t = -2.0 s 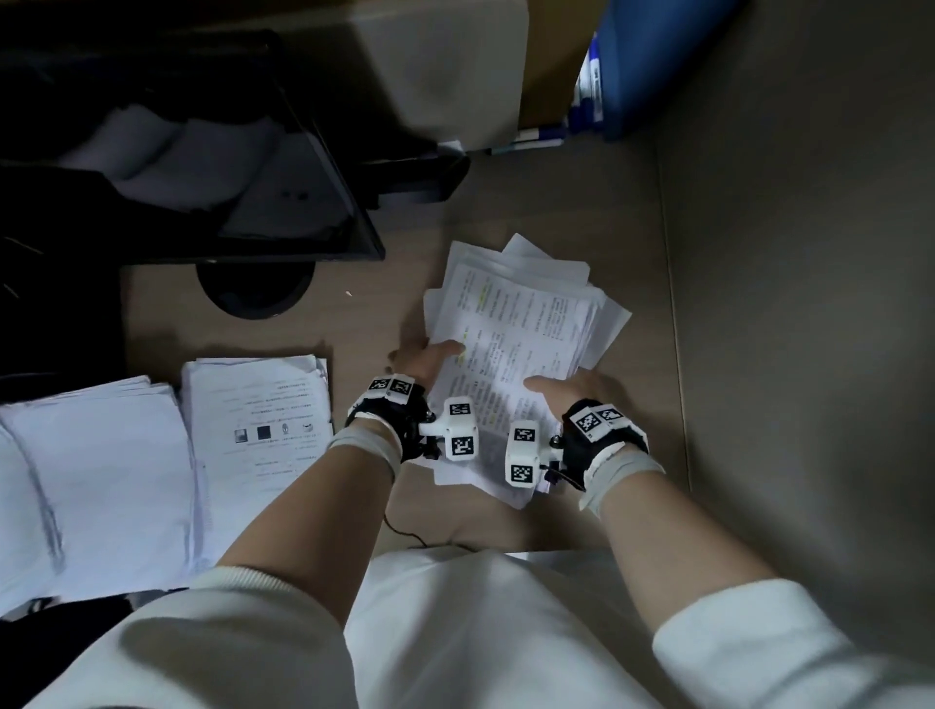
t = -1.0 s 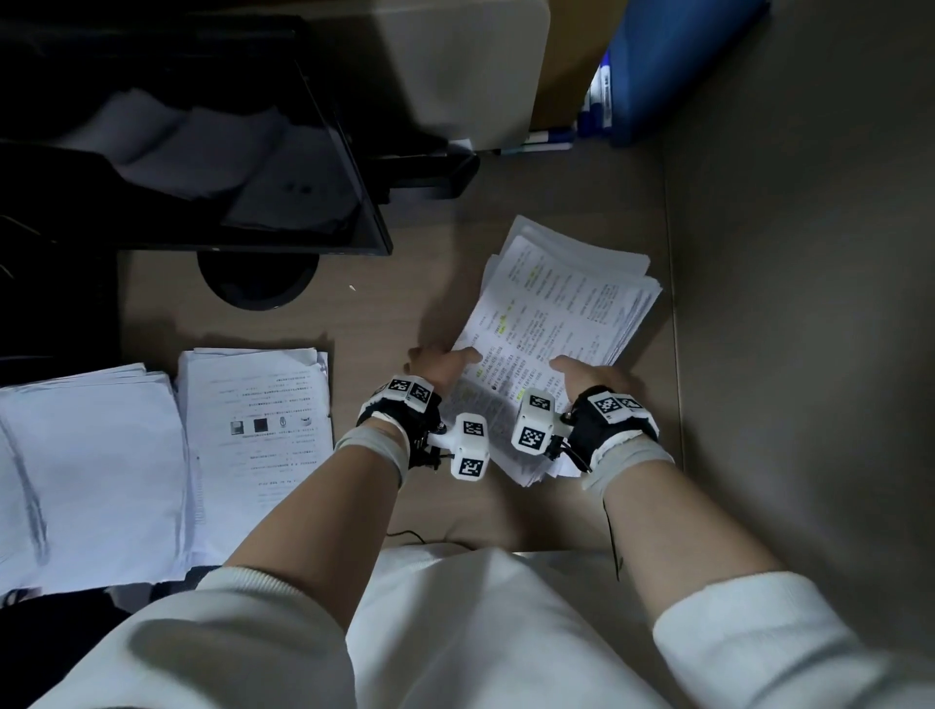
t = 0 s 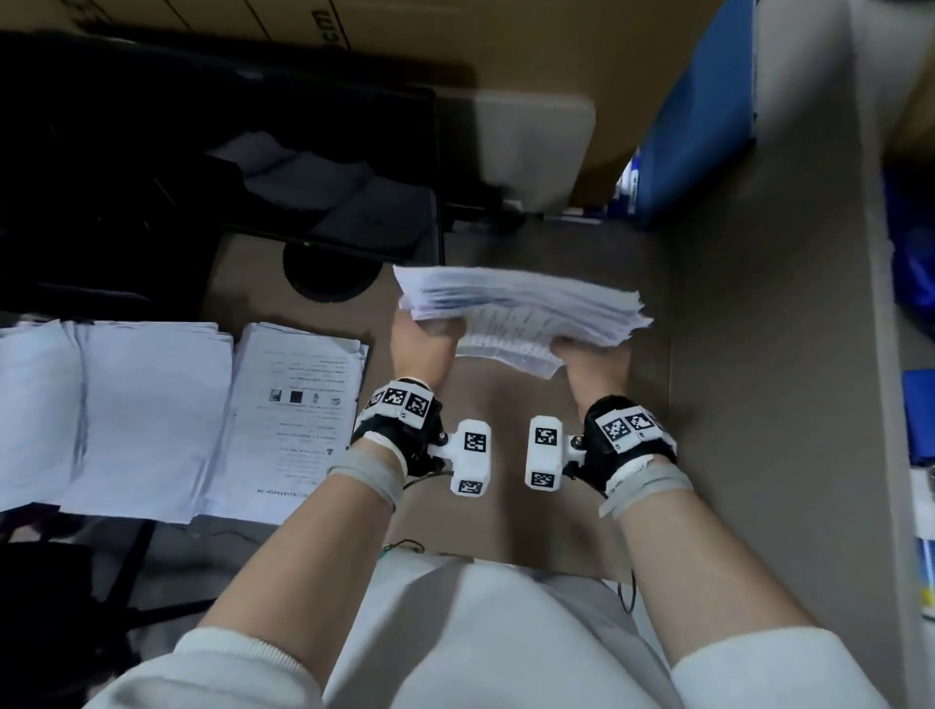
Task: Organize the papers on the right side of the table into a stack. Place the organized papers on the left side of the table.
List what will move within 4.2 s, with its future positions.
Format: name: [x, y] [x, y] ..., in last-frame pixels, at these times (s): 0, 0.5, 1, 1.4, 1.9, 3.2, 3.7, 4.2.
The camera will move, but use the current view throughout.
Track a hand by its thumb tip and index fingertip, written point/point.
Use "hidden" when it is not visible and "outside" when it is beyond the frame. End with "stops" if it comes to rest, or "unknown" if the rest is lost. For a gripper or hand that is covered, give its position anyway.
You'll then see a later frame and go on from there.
stack of printed papers: [519, 314] [496, 313] [494, 296] [415, 265] [222, 442] outside outside outside
blank white sheet: hidden hidden hidden hidden hidden outside [30, 388] [104, 371]
left hand: [461, 318]/[447, 301] [445, 306]/[438, 292] [455, 332]/[451, 330] [383, 313]/[387, 312] [220, 513]/[109, 457] outside outside outside
right hand: [551, 340]/[566, 327] [534, 336]/[539, 340] [524, 330]/[535, 335] [482, 328]/[486, 325] [336, 439]/[317, 419] outside [21, 437]/[51, 438] [94, 410]/[127, 410]

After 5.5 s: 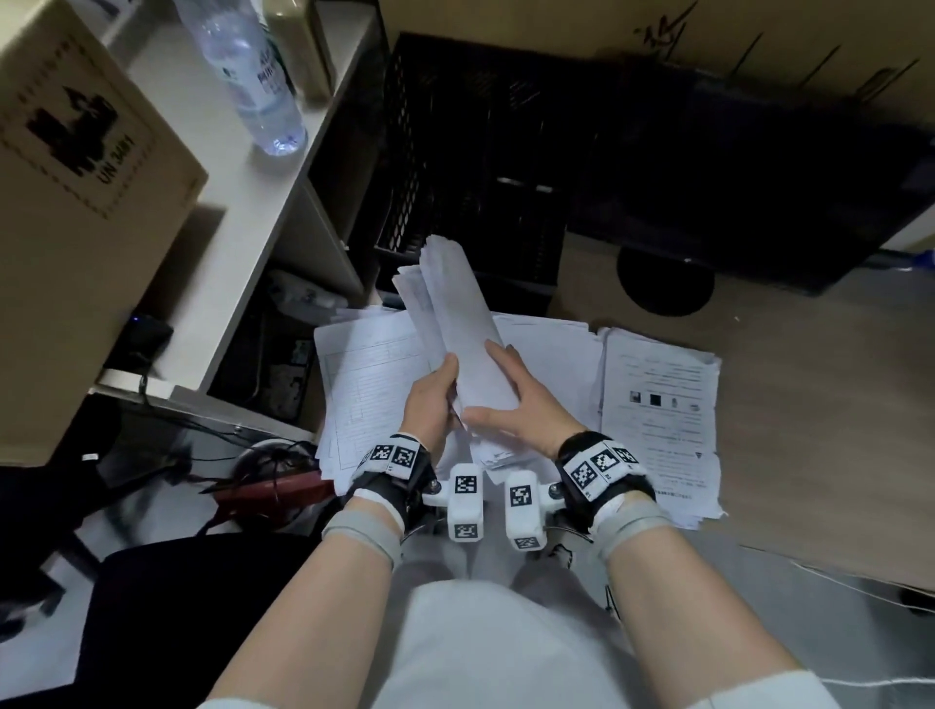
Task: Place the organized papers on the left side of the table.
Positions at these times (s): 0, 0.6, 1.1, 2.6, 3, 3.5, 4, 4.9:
stack of printed papers: [460, 339] [440, 345] [450, 347] [455, 372] [453, 378] [462, 372] [460, 384] [456, 366]
left hand: [453, 357]/[479, 381] [455, 387]/[460, 374] [464, 352]/[477, 371] [453, 404]/[451, 419] [452, 401]/[449, 424] [448, 380]/[469, 401] [448, 381]/[465, 403] [439, 369]/[463, 397]
right hand: [463, 413]/[486, 341] [471, 379]/[468, 364] [472, 367]/[465, 354] [572, 434]/[584, 432] [523, 423]/[557, 389] [461, 453]/[485, 382] [483, 410]/[484, 421] [454, 436]/[479, 398]

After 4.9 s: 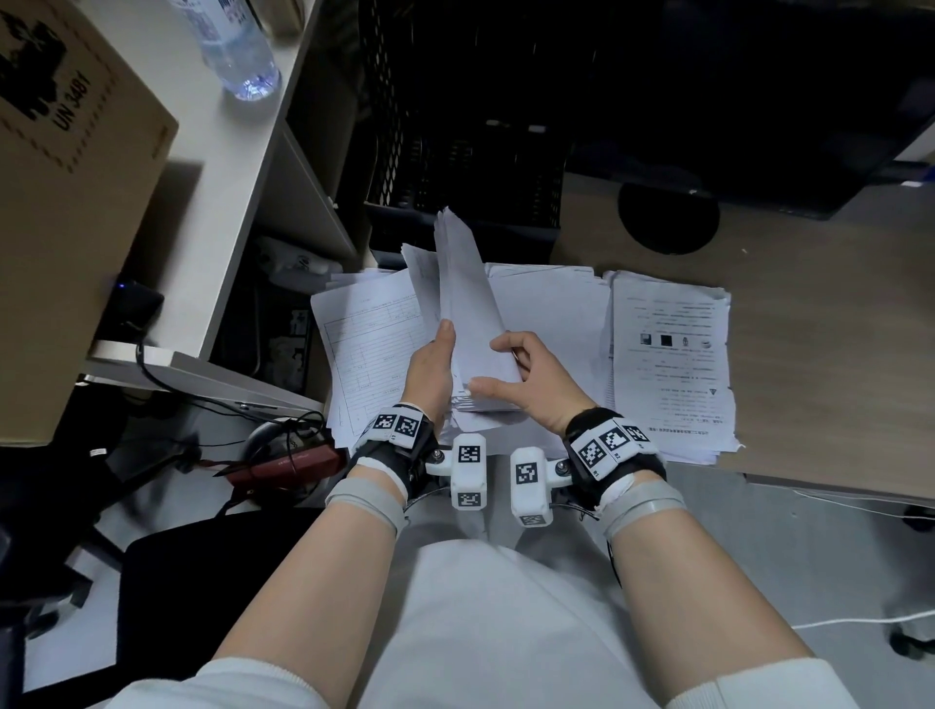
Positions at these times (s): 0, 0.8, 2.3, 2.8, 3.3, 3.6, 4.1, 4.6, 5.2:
stack of printed papers: [465, 314] [473, 309] [598, 306] [661, 321] [674, 288] [658, 264] [637, 274] [594, 282] [604, 289]
sheet printed with columns: hidden hidden [672, 362] [748, 319] [748, 319] [748, 319] [748, 319] [748, 319] hidden
sheet printed with paragraphs: hidden hidden hidden hidden hidden hidden [653, 268] [716, 346] [663, 365]
left hand: [448, 320]/[475, 348] [475, 343]/[483, 351] [591, 345]/[593, 353] [653, 349]/[660, 371] [670, 328]/[678, 332] [652, 308]/[660, 314] [629, 331]/[626, 335] [595, 329]/[592, 332] [593, 341]/[601, 340]
right hand: [470, 385]/[491, 347] [499, 360]/[507, 329] [711, 429]/[705, 425] [710, 372]/[708, 344] [698, 376]/[685, 295] [689, 317]/[677, 276] [738, 318]/[726, 321] [730, 362]/[726, 337] [630, 406]/[636, 372]

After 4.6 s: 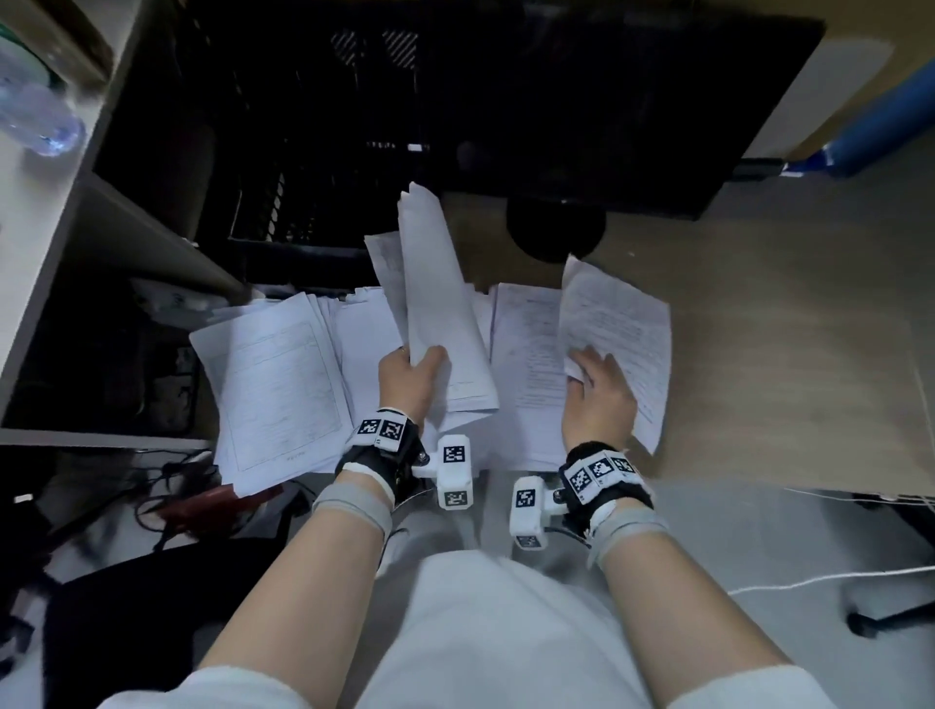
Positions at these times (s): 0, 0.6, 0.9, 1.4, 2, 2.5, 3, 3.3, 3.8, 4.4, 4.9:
stack of printed papers: [438, 304] [448, 311] [475, 312] [498, 279] [517, 288] [507, 300] [300, 391] [283, 380] [364, 296] [408, 290] [470, 281]
sheet printed with paragraphs: [617, 348] [572, 369] [589, 358] stops
blank white sheet: hidden hidden hidden hidden [535, 298] [548, 291] [431, 361] [434, 366] [386, 356] stops
left hand: [441, 352]/[445, 354] [442, 364]/[448, 362] [471, 362]/[477, 367] [486, 303]/[501, 323] [522, 322]/[521, 343] [499, 346]/[508, 353] [305, 433]/[316, 453] [283, 427]/[291, 457] [352, 341]/[376, 348] [412, 333]/[413, 326] [465, 322]/[471, 321]
right hand: [581, 374]/[575, 350] [497, 423]/[507, 387] [535, 391]/[552, 370] [498, 349]/[517, 291] [574, 312]/[576, 302] [591, 348]/[591, 351] [473, 423]/[477, 428] [448, 431]/[473, 432] [370, 359]/[390, 310] [448, 321]/[456, 316] [506, 346]/[512, 328]

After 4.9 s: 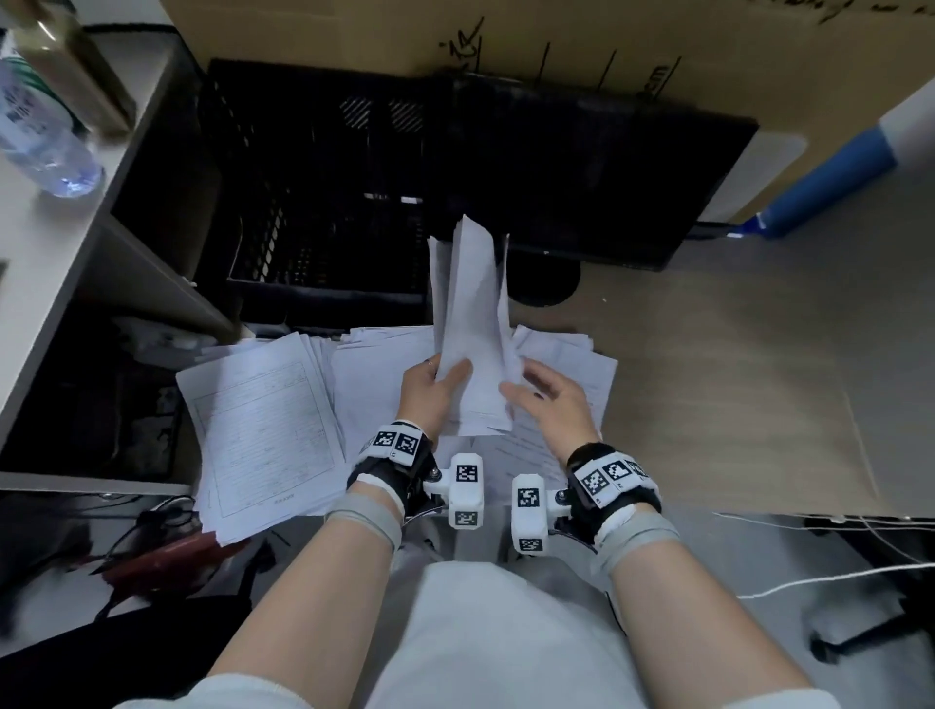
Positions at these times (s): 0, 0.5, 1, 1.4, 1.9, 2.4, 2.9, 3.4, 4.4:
stack of printed papers: [472, 325] [550, 314] [596, 323] [615, 320] [611, 309] [599, 306] [541, 326] [520, 343] [456, 352]
hole-punched sheet with sparse print: hidden hidden hidden hidden hidden hidden [622, 325] [602, 359] [572, 412]
left hand: [466, 362]/[471, 361] [536, 344]/[546, 356] [601, 355]/[600, 367] [620, 349]/[613, 365] [604, 350]/[605, 361] [602, 360]/[598, 360] [525, 377]/[530, 382] [499, 374]/[488, 404] [432, 383]/[424, 411]
right hand: [507, 383]/[511, 367] [554, 402]/[567, 346] [619, 397]/[620, 343] [645, 379]/[635, 336] [647, 364]/[632, 326] [618, 359]/[620, 339] [633, 365]/[621, 369] [518, 416]/[551, 359] [504, 490]/[498, 437]

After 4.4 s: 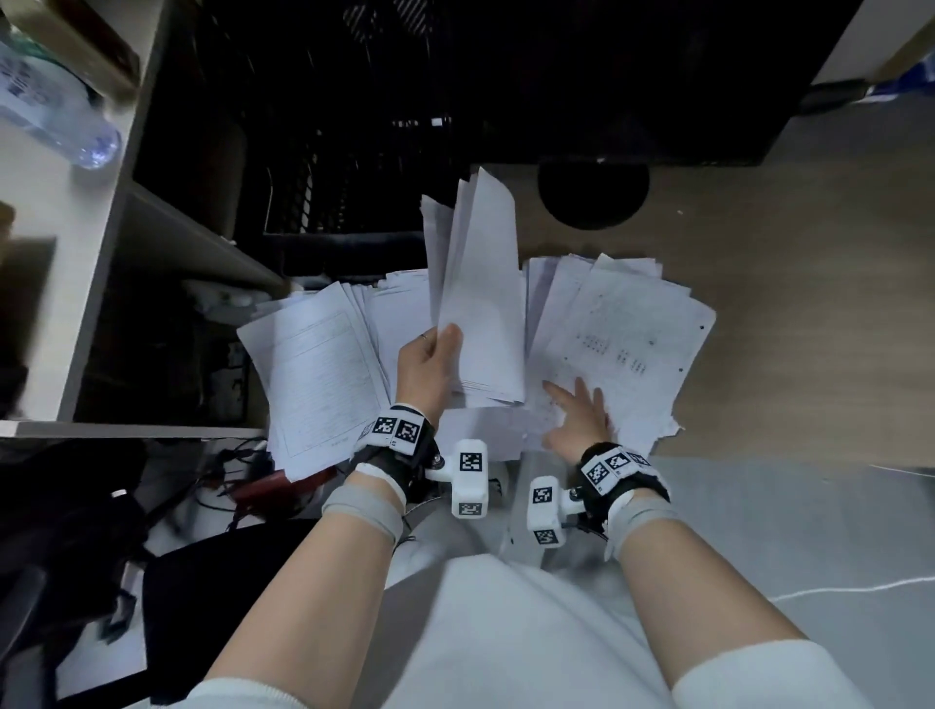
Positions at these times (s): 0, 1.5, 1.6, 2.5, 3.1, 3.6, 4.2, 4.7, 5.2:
stack of printed papers: [479, 289] [563, 208] [551, 205] [455, 196] [410, 188] [391, 252] [304, 335] [354, 295] [399, 244]
hole-punched sheet with sparse print: [628, 351] [607, 359] stops
blank white sheet: hidden hidden hidden hidden [517, 181] [478, 249] [434, 365] [433, 311] [433, 311]
left hand: [455, 327]/[447, 356] [591, 298]/[594, 296] [574, 291]/[580, 292] [471, 281]/[477, 293] [423, 262]/[413, 299] [379, 301]/[392, 327] [307, 377]/[320, 393] [343, 327]/[356, 363] [413, 306]/[416, 294]
right hand: [550, 437]/[544, 380] [588, 307]/[614, 248] [599, 286]/[603, 249] [495, 275]/[509, 248] [527, 275]/[521, 278] [513, 320]/[501, 336] [487, 407]/[501, 401] [373, 347]/[393, 301] [398, 335]/[443, 263]

